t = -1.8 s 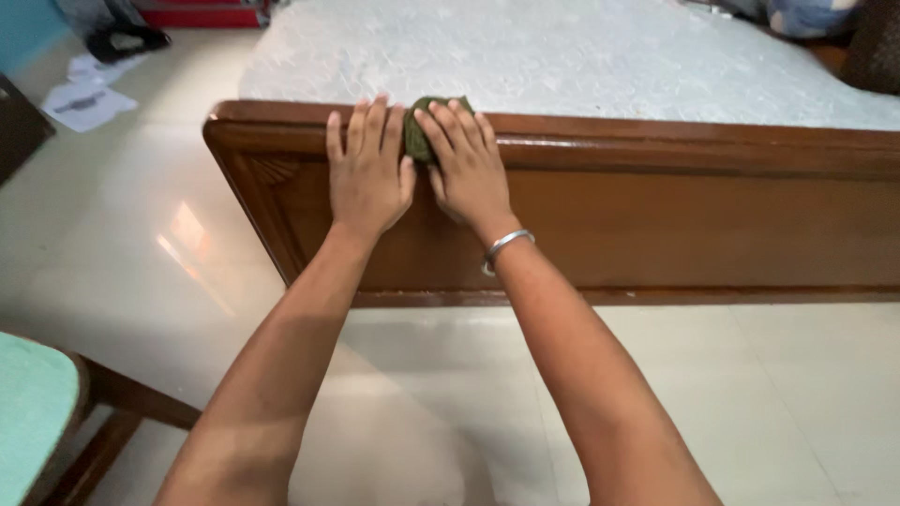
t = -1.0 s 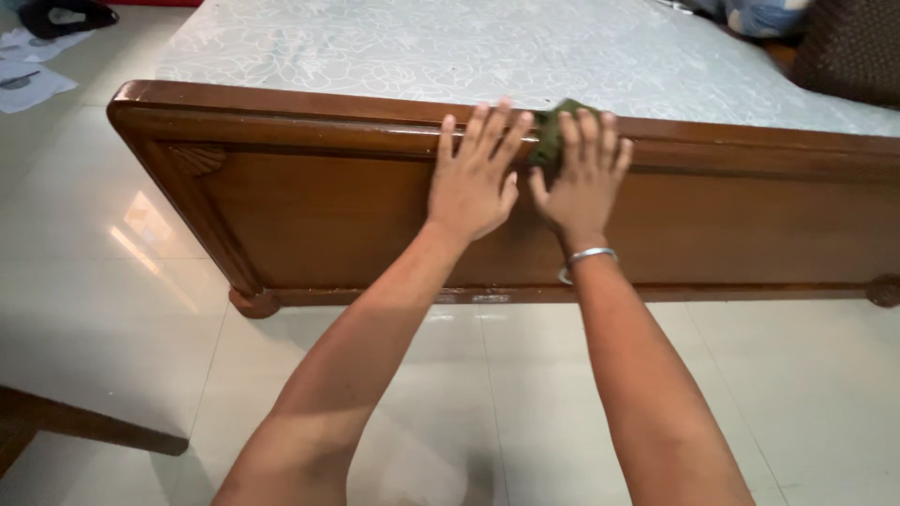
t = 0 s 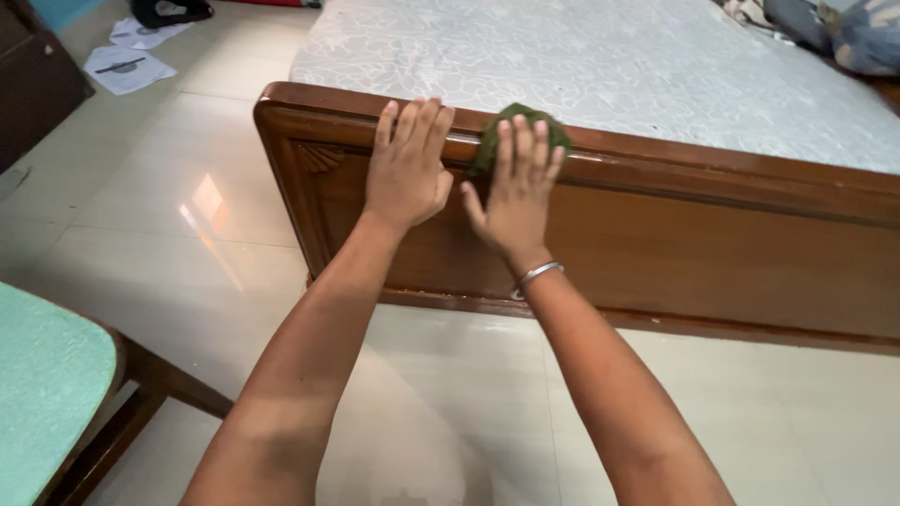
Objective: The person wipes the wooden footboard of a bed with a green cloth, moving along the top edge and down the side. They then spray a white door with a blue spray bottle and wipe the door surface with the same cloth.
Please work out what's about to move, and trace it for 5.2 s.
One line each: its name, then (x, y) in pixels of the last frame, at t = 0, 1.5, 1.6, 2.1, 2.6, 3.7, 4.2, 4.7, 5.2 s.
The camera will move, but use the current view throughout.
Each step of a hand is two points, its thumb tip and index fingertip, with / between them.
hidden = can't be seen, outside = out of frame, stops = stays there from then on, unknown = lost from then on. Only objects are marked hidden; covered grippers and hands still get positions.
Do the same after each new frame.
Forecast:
green cloth: (520, 139) (698, 184) (698, 177) (617, 168) (486, 143) (544, 152) (448, 138) (329, 122) (396, 129)
left hand: (438, 168)/(445, 108) (413, 171)/(420, 119) (415, 170)/(420, 119) (427, 178)/(438, 118) (457, 187)/(474, 146) (554, 186)/(572, 136) (447, 171)/(461, 126) (342, 168)/(340, 102) (437, 178)/(420, 106)
right hand: (465, 181)/(508, 125) (642, 203)/(701, 162) (644, 197)/(704, 158) (555, 185)/(616, 147) (455, 211)/(466, 130) (570, 170)/(586, 138) stops

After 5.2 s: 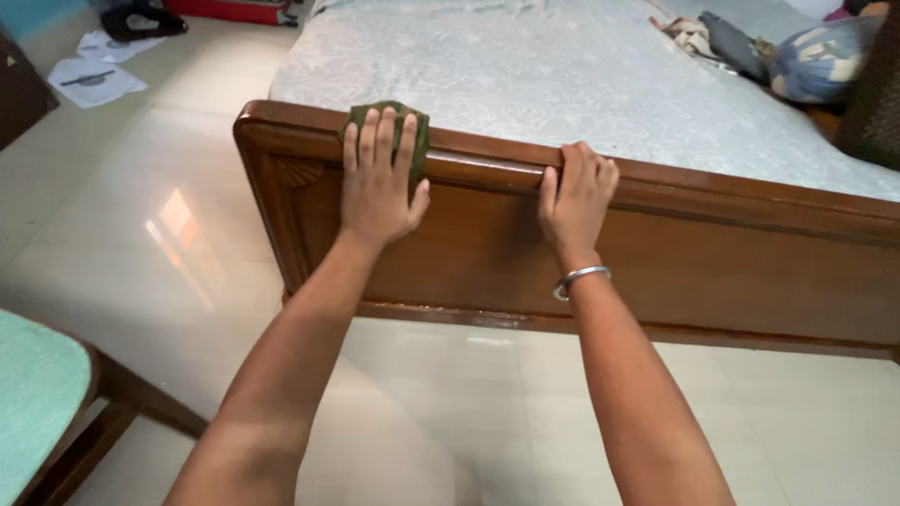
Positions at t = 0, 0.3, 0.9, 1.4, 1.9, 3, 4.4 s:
green cloth: (385, 138) (451, 144) (492, 153) (381, 138) (325, 136) (529, 159) (400, 137)
left hand: (424, 184)/(408, 116) (483, 189)/(476, 127) (497, 197)/(513, 135) (408, 171)/(384, 114) (366, 160)/(328, 118) (533, 221)/(551, 164) (438, 198)/(417, 134)
right hand: (549, 170)/(565, 150) (538, 177)/(559, 146) (533, 178)/(557, 144) (540, 180)/(564, 149) (543, 184)/(568, 152) (546, 212)/(569, 164) (467, 202)/(484, 149)

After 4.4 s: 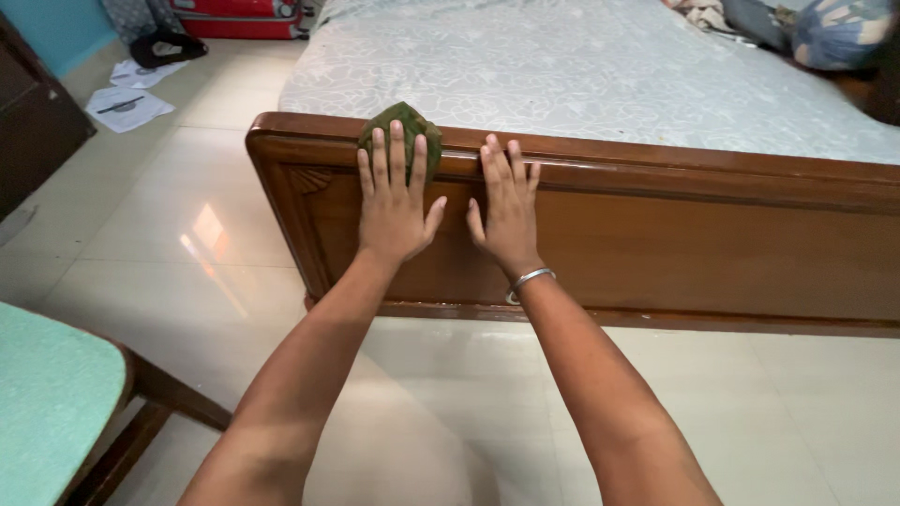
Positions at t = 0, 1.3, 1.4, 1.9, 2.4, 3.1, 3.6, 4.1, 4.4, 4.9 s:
green cloth: (401, 141) (554, 156) (533, 153) (434, 144) (316, 142) (367, 143) (478, 152) (613, 185) (590, 175) (481, 149)
left hand: (444, 198)/(418, 136) (570, 215)/(580, 151) (554, 208)/(561, 144) (463, 188)/(453, 125) (370, 175)/(319, 115) (425, 186)/(376, 125) (528, 203)/(495, 139) (600, 252)/(631, 196) (569, 230)/(602, 176) (507, 197)/(487, 130)
right hand: (473, 201)/(485, 147) (567, 209)/(589, 171) (554, 208)/(574, 167) (520, 207)/(535, 150) (515, 207)/(532, 153) (541, 209)/(545, 164) (592, 209)/(609, 167) (625, 205)/(653, 178) (607, 209)/(637, 168) (561, 202)/(583, 156)

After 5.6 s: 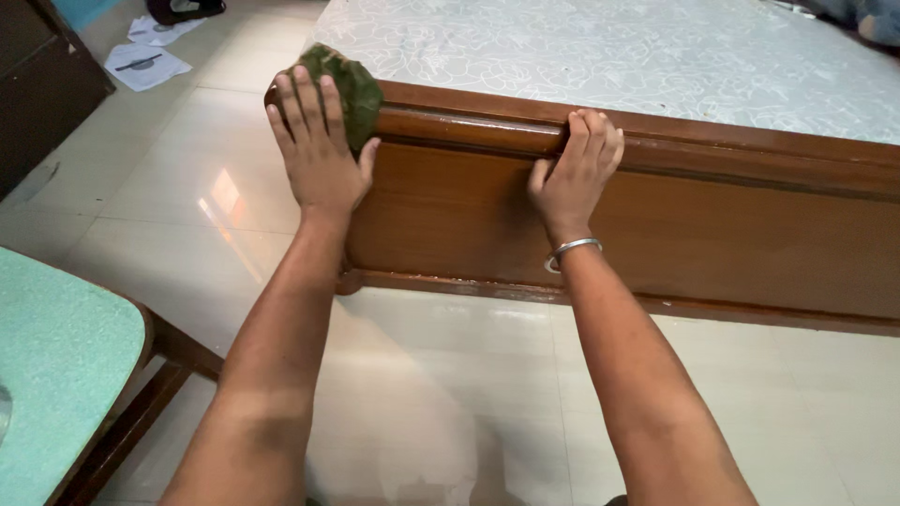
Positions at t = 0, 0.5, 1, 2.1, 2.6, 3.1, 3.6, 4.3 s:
green cloth: (329, 96) (320, 98) (346, 137) (360, 151) (337, 185) (333, 216) (353, 165) (487, 161)
left hand: (376, 138)/(322, 77) (338, 139)/(315, 92) (423, 174)/(364, 143) (413, 196)/(368, 153) (410, 196)/(336, 178) (394, 218)/(336, 208) (431, 198)/(370, 163) (497, 230)/(508, 182)
right hand: (551, 160)/(573, 115) (550, 163)/(571, 114) (564, 171)/(583, 120) (569, 179)/(589, 122) (569, 178)/(588, 125) (570, 174)/(592, 124) (568, 180)/(591, 118) (574, 234)/(566, 198)

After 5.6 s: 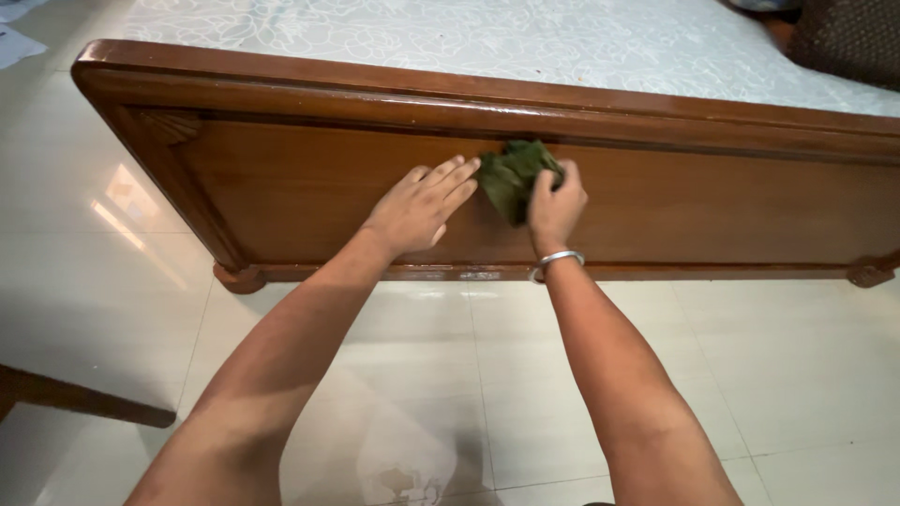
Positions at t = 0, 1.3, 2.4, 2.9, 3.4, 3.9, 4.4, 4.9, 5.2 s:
green cloth: (516, 179) (432, 180) (439, 166) (430, 168) (431, 180) (439, 180) (427, 174) (415, 186) (416, 182)
left hand: (440, 221)/(471, 181) (390, 244)/(403, 232) (405, 220)/(436, 184) (417, 217)/(443, 185) (407, 215)/(437, 166) (385, 202)/(390, 199) (408, 162)/(371, 123) (391, 161)/(378, 179) (410, 158)/(414, 179)
right hand: (548, 171)/(550, 169) (464, 152)/(454, 158) (506, 138)/(493, 148) (465, 149)/(472, 155) (445, 163)/(446, 169) (471, 146)/(460, 156) (466, 135)/(442, 148) (427, 164)/(427, 168) (421, 170)/(426, 169)

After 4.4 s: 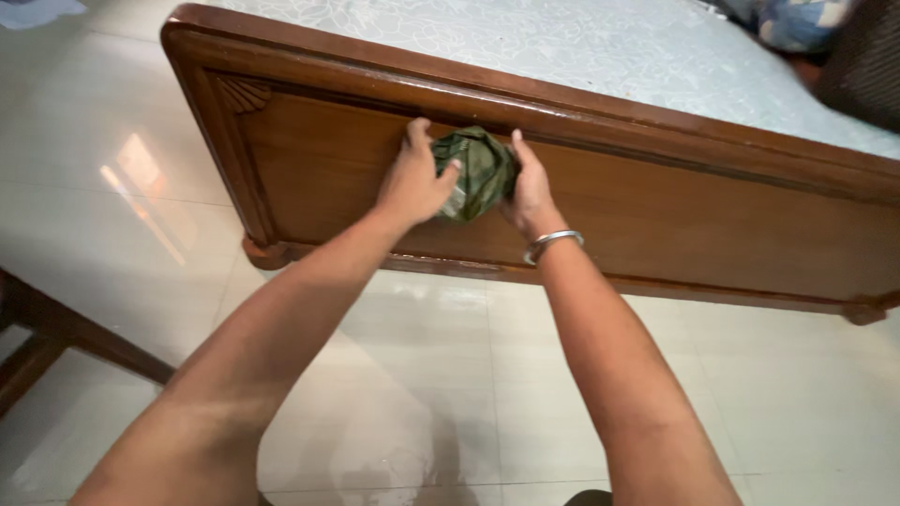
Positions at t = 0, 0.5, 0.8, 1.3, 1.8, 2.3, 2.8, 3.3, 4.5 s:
green cloth: (472, 171) (458, 182) (459, 178) (453, 182) (453, 201) (390, 197) (333, 178) (371, 124) (374, 137)
left hand: (458, 158)/(425, 119) (437, 157)/(421, 172) (457, 155)/(457, 176) (435, 144)/(434, 143) (445, 155)/(433, 149) (375, 169)/(382, 176) (310, 136)/(315, 150) (399, 152)/(385, 116) (380, 144)/(390, 126)
right hand: (513, 137)/(488, 148) (473, 161)/(472, 165) (465, 167)/(470, 167) (484, 156)/(481, 170) (473, 168)/(476, 178) (481, 179)/(478, 181) (493, 173)/(490, 174) (506, 177)/(503, 177) (505, 178)/(494, 183)

